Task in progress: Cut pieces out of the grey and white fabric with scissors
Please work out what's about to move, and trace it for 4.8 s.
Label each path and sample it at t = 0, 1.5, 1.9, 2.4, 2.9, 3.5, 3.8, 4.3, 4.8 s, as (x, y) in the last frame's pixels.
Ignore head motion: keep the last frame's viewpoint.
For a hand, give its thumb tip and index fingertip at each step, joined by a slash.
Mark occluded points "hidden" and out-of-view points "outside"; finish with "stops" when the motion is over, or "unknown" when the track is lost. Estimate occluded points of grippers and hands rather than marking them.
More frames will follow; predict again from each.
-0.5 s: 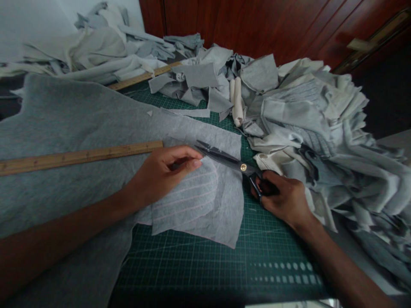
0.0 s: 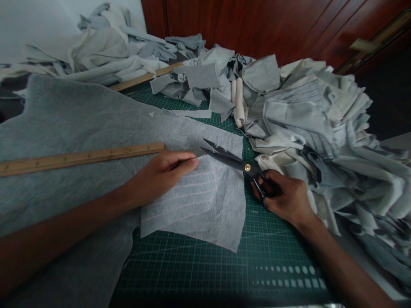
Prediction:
left hand: (199, 161)/(196, 174) (199, 163)/(205, 165) (199, 163)/(205, 168) (199, 164)/(194, 178) (197, 157)/(203, 154) (196, 158)/(201, 161) (197, 159)/(197, 167) (196, 160)/(201, 163) (200, 165)/(207, 169)

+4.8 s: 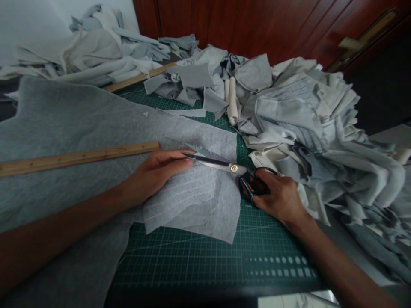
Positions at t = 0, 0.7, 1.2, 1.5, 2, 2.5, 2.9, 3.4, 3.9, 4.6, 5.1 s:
black-handled tailor scissors: (234, 169) (235, 167) (242, 163) (238, 165) (236, 167) (237, 166) (239, 164) (237, 168) (235, 168) (241, 160) (235, 170)
small grey fabric piece with pink lines: (181, 192) (181, 190) (189, 189) stops
left hand: (193, 162)/(200, 166) (190, 161)/(192, 166) (195, 159)/(197, 167) (195, 159)/(197, 170) (194, 161)/(201, 164) (194, 162)/(193, 173) (195, 162)/(199, 167) (195, 163)/(200, 165) (194, 164)/(198, 167) (194, 162)/(198, 169) (194, 164)/(199, 166)

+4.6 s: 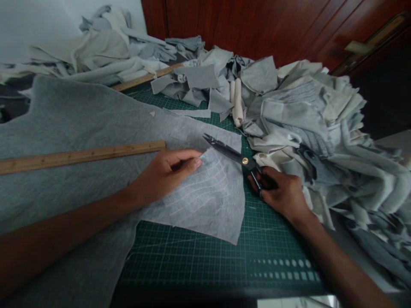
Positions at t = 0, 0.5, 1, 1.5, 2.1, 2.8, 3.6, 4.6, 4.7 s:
black-handled tailor scissors: (245, 161) (239, 171) stops
right hand: (256, 182)/(262, 185) (257, 189)/(258, 190) (261, 190)/(260, 188) (267, 190)/(263, 189) (256, 187)/(262, 187) (265, 190)/(263, 188) stops

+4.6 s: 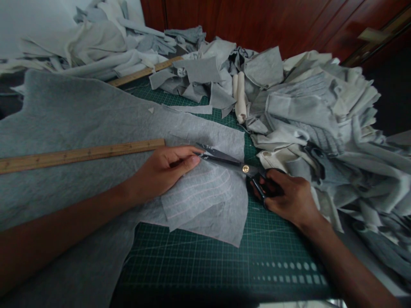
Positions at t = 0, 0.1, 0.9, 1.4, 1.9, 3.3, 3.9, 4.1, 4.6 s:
left hand: (199, 159)/(205, 163) (199, 160)/(204, 164) (198, 160)/(205, 164) (198, 161)/(204, 166) (198, 161)/(204, 166) (198, 161)/(205, 164) (199, 160)/(191, 176) (196, 162)/(204, 163) (198, 162)/(206, 162)
right hand: (269, 191)/(266, 189) (269, 191)/(266, 188) (269, 192)/(267, 189) (266, 192)/(264, 191) (269, 193)/(266, 191) (260, 191)/(261, 190) (269, 193)/(265, 192) (261, 193)/(263, 192) (260, 192)/(262, 190)

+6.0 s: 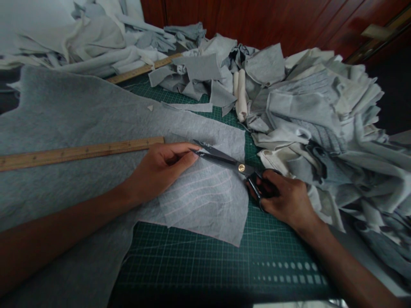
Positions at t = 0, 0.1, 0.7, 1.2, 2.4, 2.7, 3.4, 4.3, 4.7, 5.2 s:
small grey fabric piece with pink lines: (193, 189) (193, 189) (193, 190) (193, 189) (198, 188) (198, 188) (202, 186) stops
left hand: (197, 156)/(205, 156) (198, 157)/(206, 156) (197, 158)/(204, 162) (198, 156)/(196, 171) (199, 157)/(205, 158) (199, 158)/(205, 159) (201, 157)/(203, 162) (196, 157)/(204, 157) stops
right hand: (264, 192)/(264, 190) (265, 193)/(263, 190) (266, 194)/(263, 189) (268, 192)/(267, 193) (263, 190)/(264, 191) (268, 194)/(267, 191) (263, 184)/(267, 188) (263, 190)/(262, 186) (266, 191)/(263, 187) (268, 191)/(267, 189)

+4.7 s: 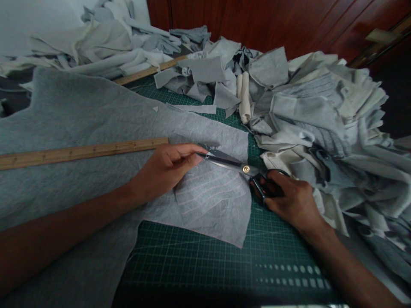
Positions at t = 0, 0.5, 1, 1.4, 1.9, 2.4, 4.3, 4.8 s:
small grey fabric piece with pink lines: (206, 187) (206, 186) (206, 186) (205, 186) (205, 187) (204, 186) hidden (208, 174)
left hand: (200, 158)/(207, 157) (199, 158)/(208, 158) (199, 156)/(195, 172) (198, 158)/(207, 157) (199, 158)/(206, 163) (199, 157)/(195, 170) unknown
right hand: (269, 192)/(266, 188) (271, 193)/(270, 191) (273, 190)/(268, 189) (270, 192)/(268, 189) (271, 187)/(272, 191) (269, 192)/(266, 189) (263, 191)/(265, 190) (262, 188)/(266, 187)

